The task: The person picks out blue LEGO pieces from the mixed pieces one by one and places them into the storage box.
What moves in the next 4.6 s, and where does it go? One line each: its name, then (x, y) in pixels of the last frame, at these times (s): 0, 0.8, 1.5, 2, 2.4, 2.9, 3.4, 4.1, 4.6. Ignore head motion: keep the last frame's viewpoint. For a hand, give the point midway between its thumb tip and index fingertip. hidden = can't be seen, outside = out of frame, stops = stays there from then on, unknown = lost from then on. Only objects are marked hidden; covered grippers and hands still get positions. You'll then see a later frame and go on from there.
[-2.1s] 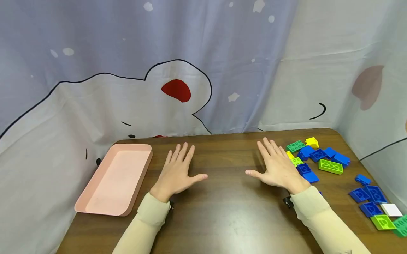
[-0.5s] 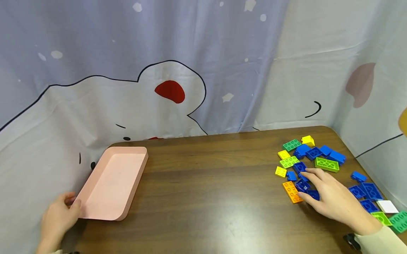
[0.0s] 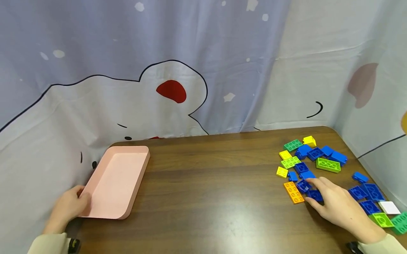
pink plastic tray: (116, 181) (148, 174) (207, 181) (220, 187) (224, 192) stops
blue square brick: (315, 196) (317, 197) (302, 177) (265, 171) (251, 169) (238, 171) (231, 177) (226, 181) (226, 181)
left hand: (88, 188) (122, 182) (177, 181) (189, 188) (192, 187) (193, 175) (196, 180) stops
right hand: (300, 189) (306, 193) (290, 176) (258, 171) (244, 169) (232, 170) (225, 176) (219, 181) (228, 180)

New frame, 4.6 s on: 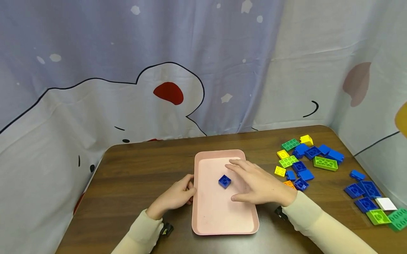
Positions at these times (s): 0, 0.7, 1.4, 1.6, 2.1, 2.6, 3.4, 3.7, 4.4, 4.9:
blue square brick: (301, 185) (301, 185) (301, 185) (301, 185) (302, 189) (297, 182) (253, 176) (240, 184) (232, 196) (226, 206)
right hand: (226, 180) (260, 179) (289, 184) (292, 186) (295, 189) (291, 183) (248, 176) (236, 184) (226, 197) (224, 200)

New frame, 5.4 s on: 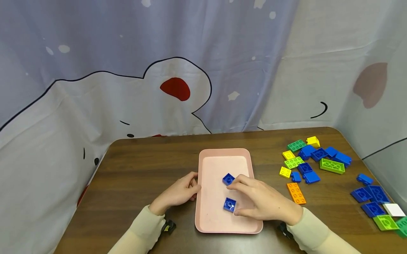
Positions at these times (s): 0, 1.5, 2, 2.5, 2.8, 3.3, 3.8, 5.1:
blue square brick: (305, 169) hidden (303, 167) (297, 164) (279, 167) (249, 194) (245, 202) (244, 203)
right hand: (228, 200) (291, 159) (295, 166) (287, 162) (269, 167) (243, 196) (237, 204) (242, 190)

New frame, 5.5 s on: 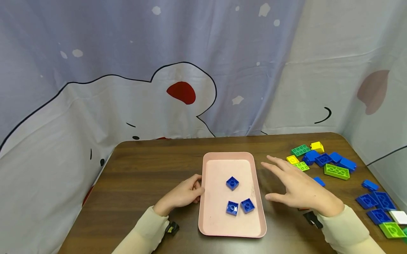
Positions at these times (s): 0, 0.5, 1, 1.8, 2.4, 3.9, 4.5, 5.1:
tall blue brick: (319, 182) (315, 183) (313, 183) (314, 181) (275, 180) (245, 226) (245, 223) (245, 223)
right hand: (260, 177) (283, 169) (302, 182) (310, 180) (270, 182) (238, 225) (250, 193) (275, 176)

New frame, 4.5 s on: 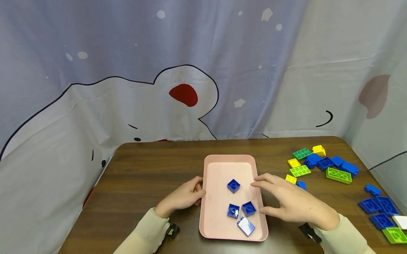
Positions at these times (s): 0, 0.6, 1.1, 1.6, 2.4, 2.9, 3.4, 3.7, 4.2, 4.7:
small narrow blue brick: (301, 185) (301, 184) (301, 184) (302, 185) (280, 177) (251, 185) (243, 194) (241, 199) stops
right hand: (252, 195) (276, 179) (288, 183) (289, 183) (269, 177) (244, 186) (235, 195) (232, 196) (255, 185) (282, 168)

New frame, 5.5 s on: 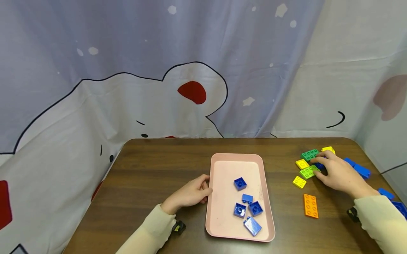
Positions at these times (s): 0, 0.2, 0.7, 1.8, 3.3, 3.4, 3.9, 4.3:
blue square brick: (319, 166) (320, 167) (320, 169) (260, 186) (253, 190) stops
right hand: (306, 166) (306, 167) (309, 168) (252, 184) (246, 188) (248, 187) (271, 185) (315, 191)

